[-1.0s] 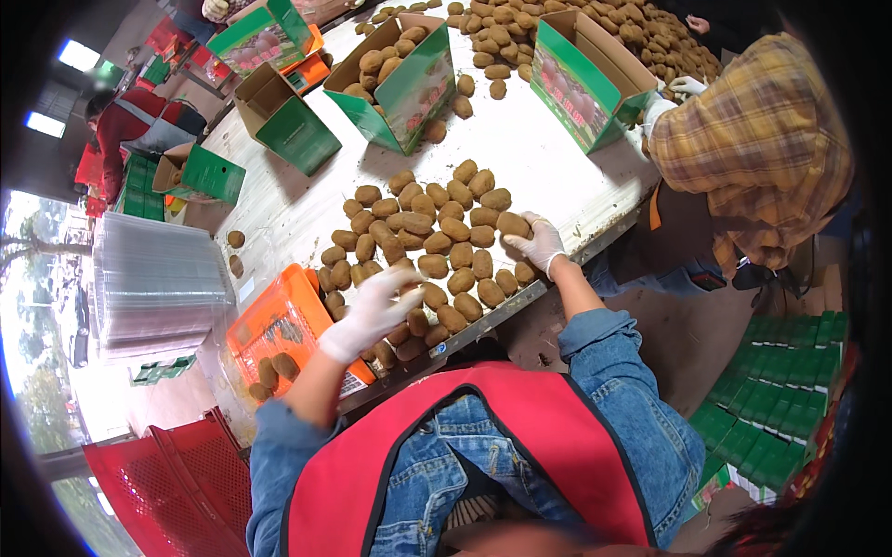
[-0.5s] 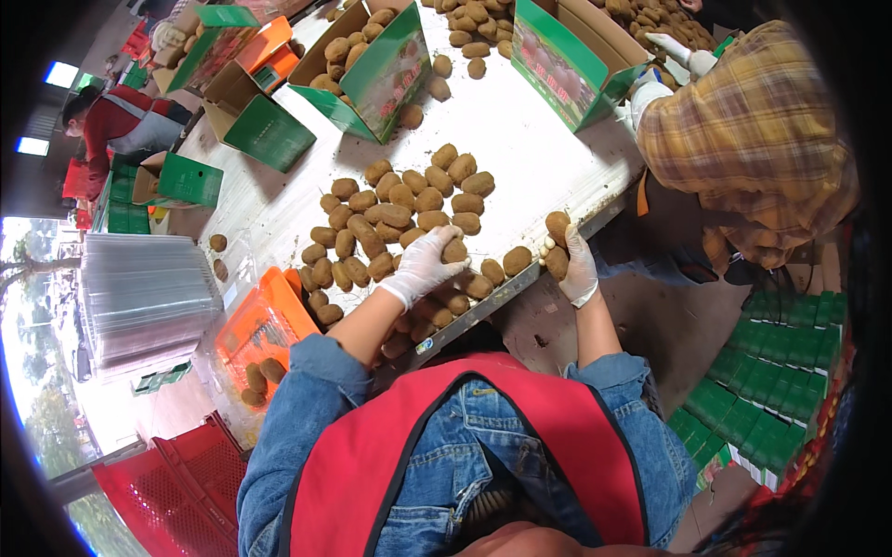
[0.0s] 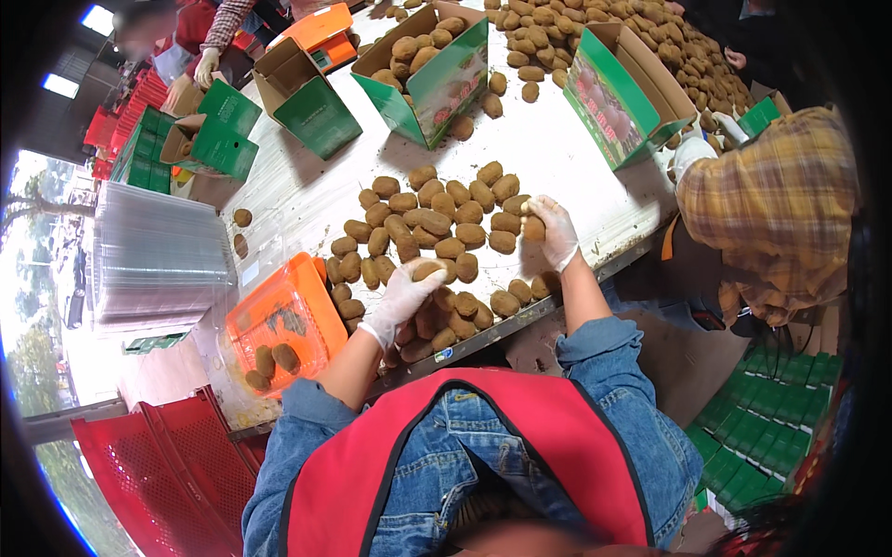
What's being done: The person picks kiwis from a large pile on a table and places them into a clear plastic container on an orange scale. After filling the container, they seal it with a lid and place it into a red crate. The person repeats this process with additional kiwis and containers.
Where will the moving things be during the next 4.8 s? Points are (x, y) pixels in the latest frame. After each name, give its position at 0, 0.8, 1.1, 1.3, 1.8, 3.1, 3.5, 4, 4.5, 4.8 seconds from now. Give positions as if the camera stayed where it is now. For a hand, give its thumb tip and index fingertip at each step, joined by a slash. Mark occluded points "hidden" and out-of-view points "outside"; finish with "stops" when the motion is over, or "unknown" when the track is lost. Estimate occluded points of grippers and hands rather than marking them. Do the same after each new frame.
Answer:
handful of brown kiwis: (534, 224) (508, 248) (426, 247) (273, 320) (289, 318) (289, 318) (289, 318) (289, 318) hidden hidden
handful of brown kiwis: (426, 272) (416, 225) (244, 328) (237, 363) (235, 357) hidden hidden hidden hidden hidden
handful of brown kiwis: hidden hidden hidden hidden (329, 249) (347, 196) (227, 351) (250, 339) (249, 330) (249, 330)
handful of brown kiwis: hidden hidden hidden hidden (415, 241) (485, 192) (501, 202) (497, 218) (307, 289) (299, 307)
left hand: (445, 272)/(446, 273) (431, 212)/(435, 220) (223, 322)/(240, 310) (225, 351)/(226, 344) (286, 311)/(261, 290) (368, 226)/(352, 169) (258, 357)/(209, 322) (269, 356)/(239, 333) (260, 366)/(246, 346) (244, 377)/(224, 363)
right hand: (527, 205)/(525, 199) (498, 263)/(501, 239) (416, 253)/(420, 235) (278, 350)/(261, 320) (415, 250)/(406, 233) (492, 221)/(480, 190) (503, 228)/(499, 200) (485, 226)/(496, 212) (308, 325)/(296, 297) (302, 333)/(279, 307)

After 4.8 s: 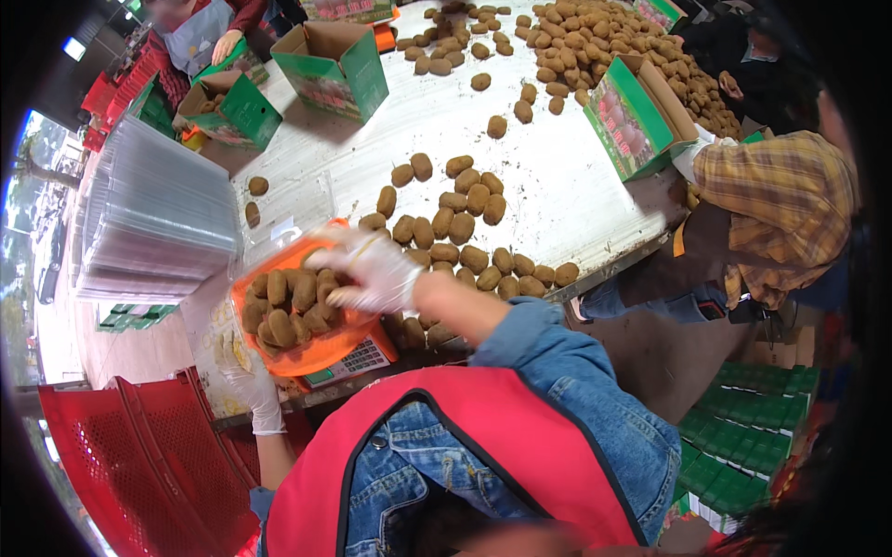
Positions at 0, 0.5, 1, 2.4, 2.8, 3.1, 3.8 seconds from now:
handful of brown kiwis: hidden (452, 308) (463, 299) (469, 253) (492, 223) (282, 239) (262, 296)
handful of brown kiwis: (557, 274) (547, 275) (561, 275) (488, 208) (494, 201) (446, 199) (343, 283)
left hand: (248, 353)/(228, 334) (462, 311)/(466, 292) (464, 315)/(467, 288) (481, 267)/(469, 241) (507, 240)/(492, 219) (304, 246)/(274, 225) (265, 301)/(246, 287)
right hand: (338, 299)/(318, 266) (542, 281)/(545, 262) (547, 283)/(552, 262) (495, 217)/(483, 196) (485, 220)/(488, 200) (438, 215)/(438, 192) (376, 272)/(361, 247)

